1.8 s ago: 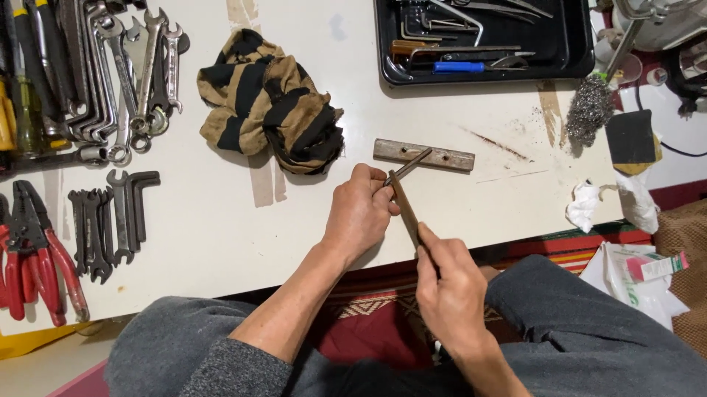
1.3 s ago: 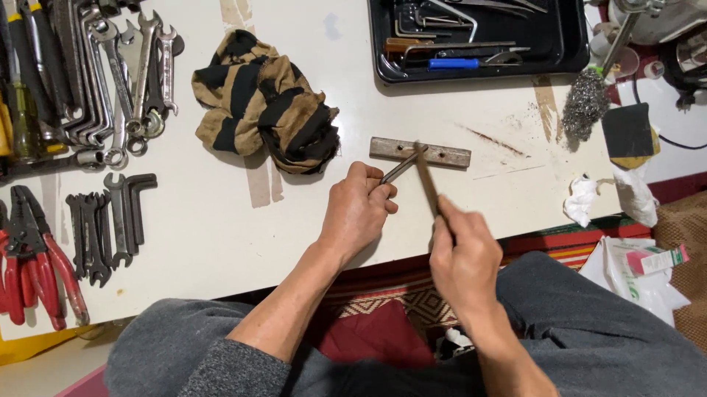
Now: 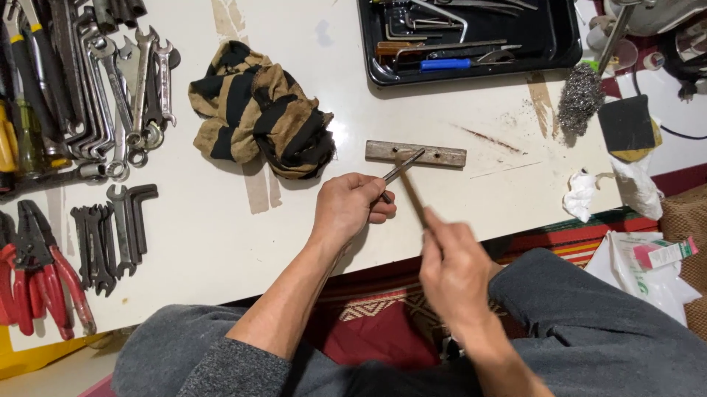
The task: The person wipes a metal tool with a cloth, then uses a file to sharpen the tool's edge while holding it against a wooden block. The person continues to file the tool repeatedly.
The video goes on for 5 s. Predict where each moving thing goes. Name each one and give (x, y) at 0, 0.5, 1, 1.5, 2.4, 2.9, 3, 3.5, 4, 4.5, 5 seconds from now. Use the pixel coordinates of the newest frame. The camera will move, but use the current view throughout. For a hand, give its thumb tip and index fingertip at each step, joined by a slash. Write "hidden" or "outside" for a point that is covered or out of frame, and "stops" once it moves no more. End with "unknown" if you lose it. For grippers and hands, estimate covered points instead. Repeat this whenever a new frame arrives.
flat metal file: (414, 200) (431, 186) (419, 203) (449, 184) (409, 194) (403, 199) (401, 200) (410, 206) (416, 193) (404, 206) (406, 204)
left hand: (377, 183)/(379, 188) (379, 183)/(381, 185) (381, 183)/(383, 188) (382, 183)/(380, 187) (387, 196)/(379, 173) (385, 189)/(377, 173) (384, 186)/(377, 176) (379, 188)/(381, 186) stops
right hand: (430, 232)/(425, 211) (443, 220)/(439, 200) (434, 231)/(431, 211) (452, 216)/(455, 196) (422, 223)/(416, 204) (417, 228)/(412, 209) (417, 229)/(412, 209) (427, 233)/(423, 214) (429, 225)/(425, 208) (422, 235)/(419, 215) (424, 234)/(421, 214)

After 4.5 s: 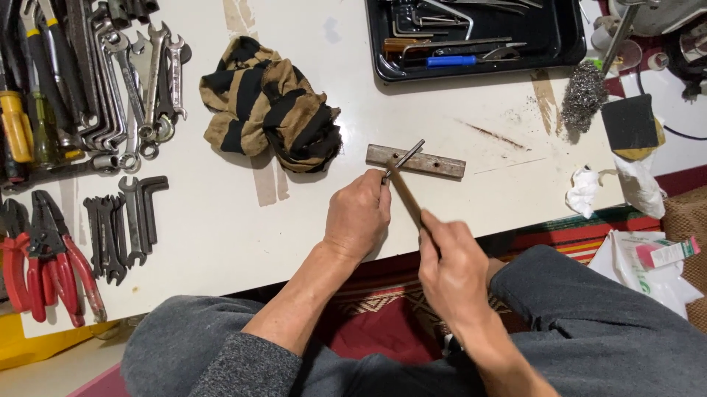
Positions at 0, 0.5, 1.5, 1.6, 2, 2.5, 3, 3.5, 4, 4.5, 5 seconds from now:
flat metal file: (409, 202) (410, 200) (416, 199) (427, 179) (431, 172) (426, 186) (428, 183) (430, 174) (418, 179) (415, 201) (424, 202)
left hand: (381, 187)/(382, 184) (381, 188)/(381, 184) (381, 189)/(382, 191) (381, 188)/(383, 191) (382, 188)/(384, 189) (383, 189)/(385, 190) (383, 189)/(386, 191) (383, 190)/(385, 194) (388, 186)/(392, 194) stops
right hand: (427, 231)/(423, 211) (428, 230)/(425, 210) (431, 226)/(428, 210) (437, 211)/(435, 195) (441, 205)/(441, 188) (437, 214)/(437, 196) (436, 214)/(434, 197) (440, 204)/(439, 188) (429, 215)/(430, 194) (427, 231)/(427, 210) (437, 230)/(435, 214)

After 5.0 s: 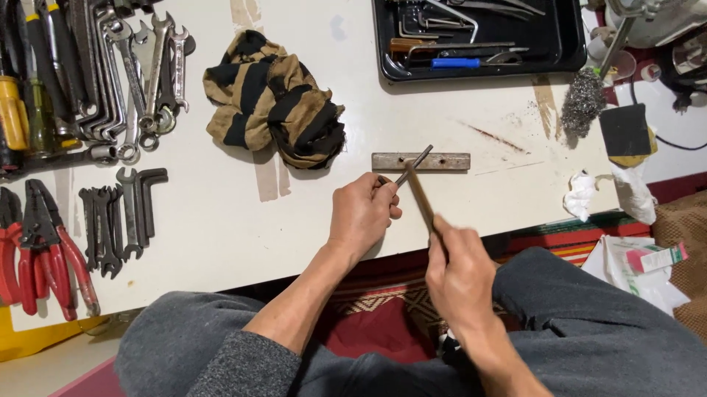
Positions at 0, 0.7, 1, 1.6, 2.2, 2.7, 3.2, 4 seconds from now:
flat metal file: (423, 205) (428, 197) (433, 183) (437, 180) (427, 198) (427, 193) (416, 207) (423, 207)
right hand: (435, 232)/(433, 217) (440, 222)/(437, 206) (443, 214)/(442, 197) (445, 211)/(445, 195) (440, 226)/(439, 206) (438, 220)/(438, 202) (425, 237)/(423, 218) (435, 232)/(432, 215)

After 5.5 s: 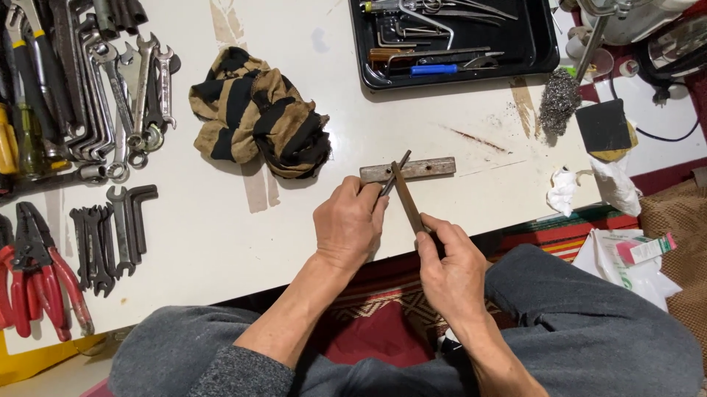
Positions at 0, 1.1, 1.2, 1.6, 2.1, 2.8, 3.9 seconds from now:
flat metal file: (410, 205) (413, 200) (417, 182) (418, 218) (419, 193) (427, 189) (425, 200)
slim steel rod tool: (394, 175) (396, 175) (396, 174) (409, 184) stops
left hand: (384, 197)/(378, 190) (388, 197)/(383, 196) (388, 197)/(383, 196) (393, 200)/(388, 202) (395, 205)/(385, 211) (402, 208)/(387, 214) (402, 208)/(387, 213)
right hand: (421, 235)/(419, 218) (424, 228)/(424, 212) (429, 210)/(428, 194) (432, 246)/(428, 227) (428, 221)/(428, 205) (433, 218)/(433, 203) (433, 228)/(433, 212)

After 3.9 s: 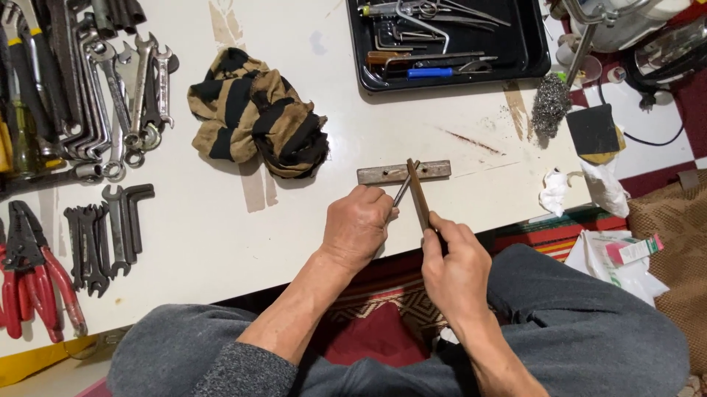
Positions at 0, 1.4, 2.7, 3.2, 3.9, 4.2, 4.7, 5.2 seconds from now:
flat metal file: (421, 202) (411, 223) (410, 185) (410, 213) (409, 205) (413, 201) (410, 217) (410, 206)
left hand: (399, 210)/(384, 214) (383, 211)/(382, 215) (382, 209)/(385, 220) (393, 214)/(389, 211) stops
right hand: (429, 229)/(429, 213) (424, 257)/(424, 234) (418, 215)/(417, 201) (420, 245)/(420, 228) (418, 231)/(418, 218) (420, 226)/(419, 212) (420, 244)/(420, 228) (419, 231)/(418, 217)

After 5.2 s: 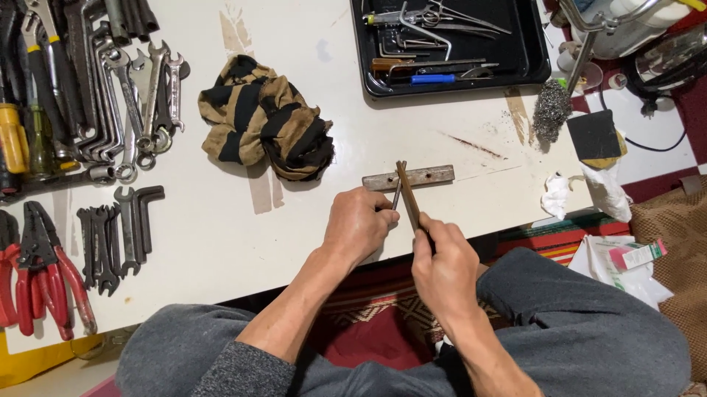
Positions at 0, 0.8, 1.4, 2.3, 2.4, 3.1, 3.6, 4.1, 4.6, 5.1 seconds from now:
flat metal file: (411, 204) (414, 200) (404, 228) (424, 207) (423, 210) (418, 216) (402, 220) (408, 217) stops
slim steel rod tool: (398, 189) (398, 188) (399, 183) (397, 183) (399, 184) (394, 182) stops
left hand: (396, 217)/(392, 208) (394, 215)/(391, 207) (389, 213)/(380, 199) (389, 213)/(388, 207) (388, 210)/(387, 208) (393, 199)/(398, 203) (385, 200)/(393, 209) (386, 198)/(388, 200) (384, 201)/(384, 206) (382, 202)/(381, 212)
right hand: (420, 229)/(419, 215) (422, 225)/(421, 212) (414, 253)/(412, 237) (428, 236)/(431, 219) (427, 241)/(430, 223) (426, 251)/(426, 234) (414, 250)/(413, 231) (421, 251)/(420, 233) (422, 248)/(416, 233) (424, 240)/(420, 224)

